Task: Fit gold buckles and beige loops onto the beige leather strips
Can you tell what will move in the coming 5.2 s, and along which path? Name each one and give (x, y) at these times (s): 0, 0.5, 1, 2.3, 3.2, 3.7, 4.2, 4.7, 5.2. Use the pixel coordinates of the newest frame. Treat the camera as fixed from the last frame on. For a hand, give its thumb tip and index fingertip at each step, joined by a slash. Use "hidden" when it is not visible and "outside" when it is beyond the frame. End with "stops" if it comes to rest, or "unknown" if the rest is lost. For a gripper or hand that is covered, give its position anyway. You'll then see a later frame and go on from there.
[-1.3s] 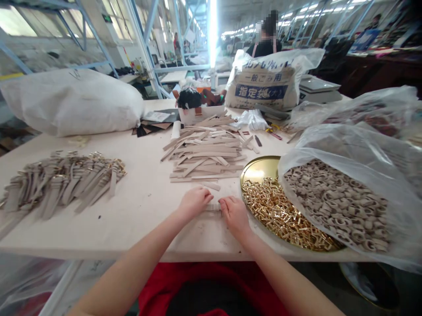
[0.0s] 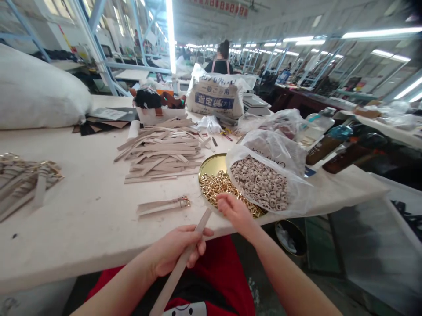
beige leather strip: (183, 262) (186, 246) (189, 240) (193, 236) (189, 228) (185, 233) (189, 234) (195, 223) (195, 227)
small beige loop: hidden hidden (224, 196) (202, 226) (195, 216) (189, 224) hidden hidden hidden
gold buckle: hidden hidden hidden hidden (210, 208) (203, 221) (200, 218) (195, 220) (192, 224)
left hand: (206, 233)/(213, 234) (198, 217)/(209, 216) (205, 219)/(204, 221) (200, 225)/(202, 221) (205, 215)/(204, 218) (201, 223)/(200, 224) (199, 225)/(198, 235) (200, 219)/(200, 228) (198, 224)/(195, 234)
right hand: (223, 200)/(220, 200) (247, 185)/(246, 183) (222, 199)/(226, 199) (197, 233)/(204, 232) (213, 210)/(211, 206) (205, 220)/(206, 222) (204, 216)/(205, 216) (201, 214)/(202, 215) (201, 223)/(202, 228)

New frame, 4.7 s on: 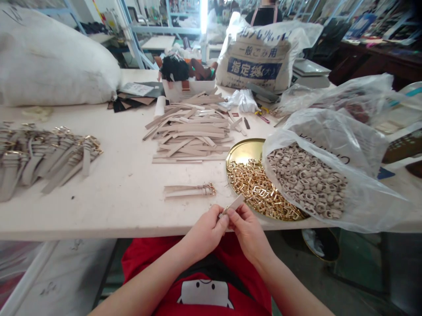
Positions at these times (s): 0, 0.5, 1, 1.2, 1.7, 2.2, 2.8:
beige leather strip: (221, 217) (221, 220) (225, 229) (228, 233) (229, 220) (234, 197) (232, 211)
gold buckle: (222, 213) (217, 216) (215, 228) hidden hidden hidden hidden
small beige loop: hidden hidden hidden hidden hidden (249, 192) (241, 207)
left hand: (227, 215)/(227, 223) (224, 218)/(220, 227) (233, 231)/(223, 231) (235, 234)/(232, 234) (239, 219)/(233, 228) (241, 196)/(240, 203) (238, 213)/(238, 220)
right hand: (230, 209)/(230, 209) (227, 218)/(229, 222) (234, 237)/(233, 239) (270, 205)/(265, 205) (294, 180)/(293, 178) (248, 192)/(251, 194) (241, 209)/(241, 204)

